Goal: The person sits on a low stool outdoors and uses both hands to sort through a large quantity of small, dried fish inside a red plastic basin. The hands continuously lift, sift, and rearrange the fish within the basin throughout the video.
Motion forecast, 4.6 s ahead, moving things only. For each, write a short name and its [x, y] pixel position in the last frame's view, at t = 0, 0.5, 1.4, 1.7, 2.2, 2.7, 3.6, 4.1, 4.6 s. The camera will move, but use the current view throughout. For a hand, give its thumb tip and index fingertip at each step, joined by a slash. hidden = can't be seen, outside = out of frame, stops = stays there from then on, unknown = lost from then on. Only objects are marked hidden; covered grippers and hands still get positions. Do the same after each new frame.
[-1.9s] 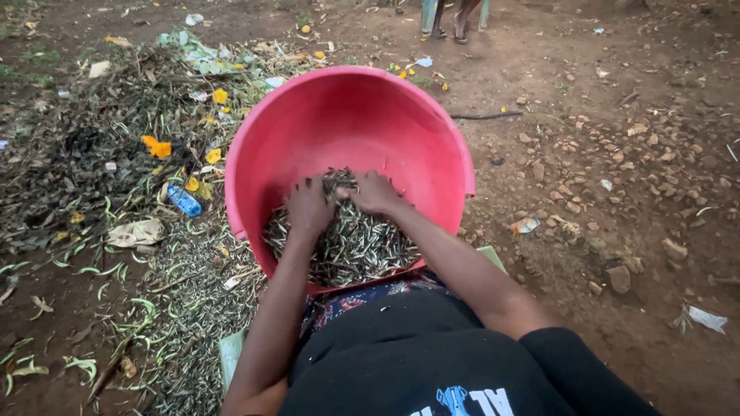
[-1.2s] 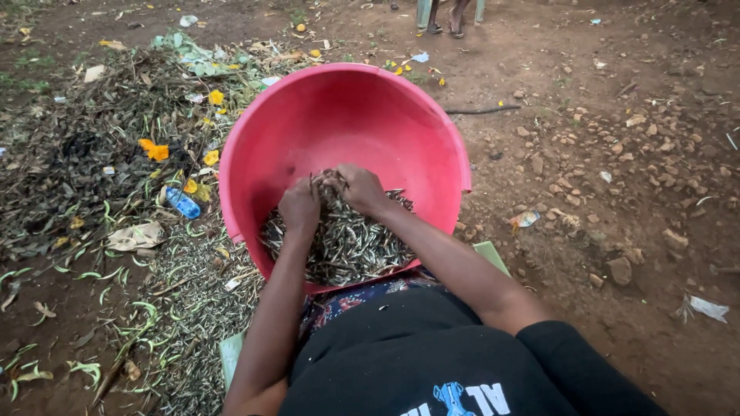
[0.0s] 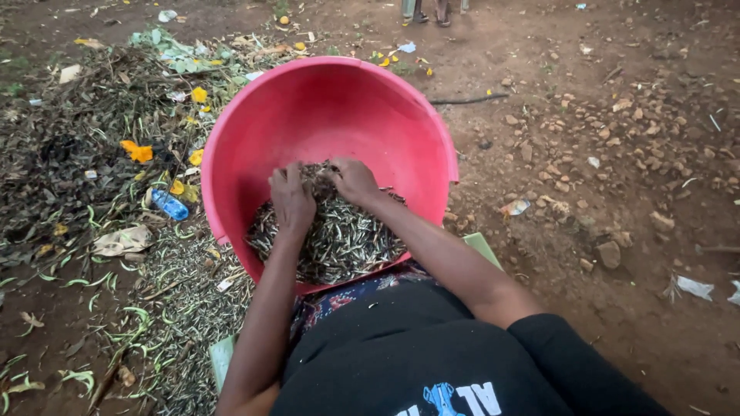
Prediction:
left hand: [309, 179]/[297, 168] [300, 197]/[303, 189] [318, 189]/[301, 175] [311, 196]/[313, 180] [307, 174]/[300, 179] [316, 178]/[311, 179] [308, 172]/[306, 168] [310, 177]/[300, 167] [329, 186]/[318, 181]
right hand: [323, 176]/[328, 173] [329, 191]/[319, 178] [326, 174]/[317, 166] [328, 171]/[324, 173] [308, 190]/[308, 183] [314, 182]/[309, 182] [313, 181]/[311, 184] [316, 181]/[318, 179] [327, 196]/[317, 180]

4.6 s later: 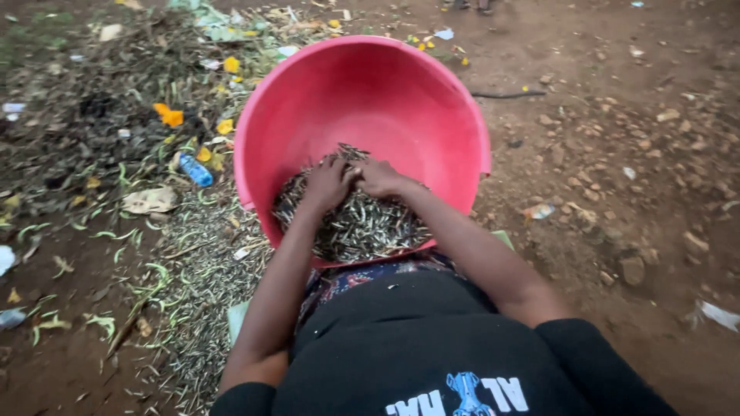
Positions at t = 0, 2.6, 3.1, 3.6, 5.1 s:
red plastic basin: [361, 150] hidden hidden [364, 190] [350, 125]
pile of small dried fish: [353, 211] [363, 238] [363, 238] [363, 238] [363, 219]

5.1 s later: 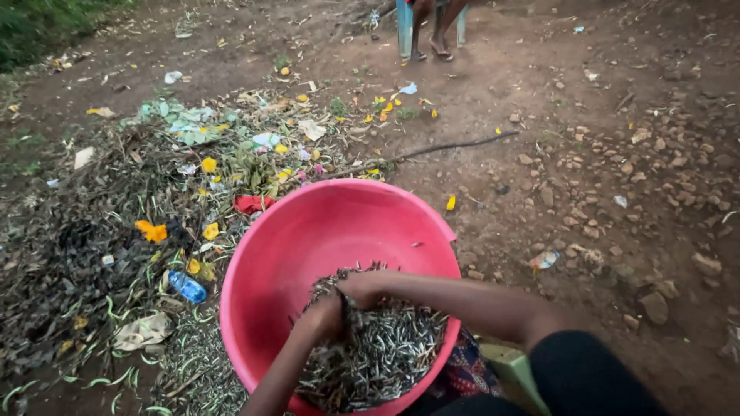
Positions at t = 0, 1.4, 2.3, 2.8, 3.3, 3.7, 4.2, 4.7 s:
left hand: [334, 335]/[336, 293] [323, 298]/[331, 282] [329, 292]/[332, 290] [353, 300]/[337, 266] [331, 295]/[336, 292] [346, 313]/[326, 275] [329, 297]/[335, 286] [345, 344]/[326, 282]
right hand: [355, 308]/[345, 293] [351, 266]/[346, 261] [362, 282]/[347, 273] [347, 284]/[346, 265] [366, 284]/[343, 279] [355, 286]/[347, 259] [353, 287]/[347, 282] [378, 335]/[350, 276]

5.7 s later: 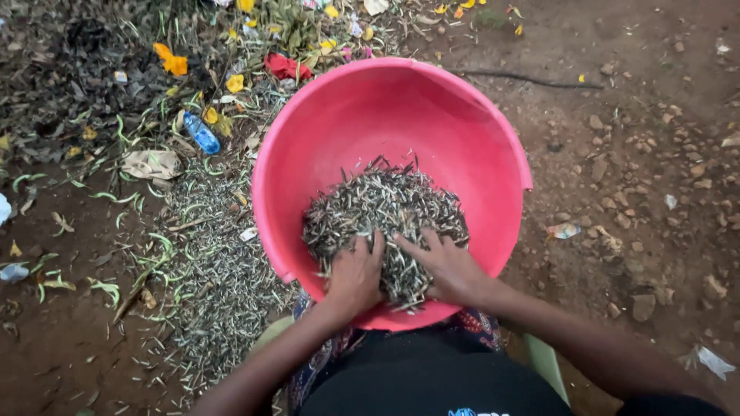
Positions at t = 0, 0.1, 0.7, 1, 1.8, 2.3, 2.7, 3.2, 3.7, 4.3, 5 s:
left hand: [380, 288]/[378, 231] [373, 275]/[379, 230] [374, 269]/[383, 201] [373, 208]/[377, 206] [349, 259]/[355, 196] [363, 218]/[364, 220] [370, 203]/[378, 161] [365, 190]/[367, 190] [401, 206]/[400, 204] [403, 217]/[404, 231] [383, 216]/[385, 190]
right hand: [430, 291]/[399, 236] [426, 280]/[395, 233] [429, 267]/[382, 201] [423, 212]/[396, 202] [426, 252]/[401, 190] [428, 222]/[405, 205] [390, 199]/[386, 167] [394, 188]/[397, 192] [406, 209]/[393, 179] [412, 227]/[409, 234] [392, 197]/[401, 171]

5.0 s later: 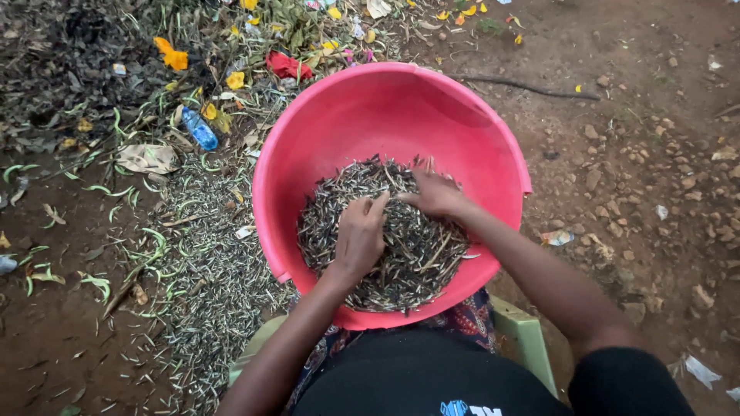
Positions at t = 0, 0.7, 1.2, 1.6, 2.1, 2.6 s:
left hand: [385, 219]/[388, 192] [392, 222]/[378, 227] [382, 234]/[381, 226] [381, 229]/[377, 236] [388, 275]/[392, 243] [380, 223]/[381, 221]
right hand: [394, 200]/[403, 174] [392, 211]/[400, 190] [427, 235]/[407, 222] [415, 220]/[410, 212] [432, 283]/[405, 233] [423, 232]/[418, 224]

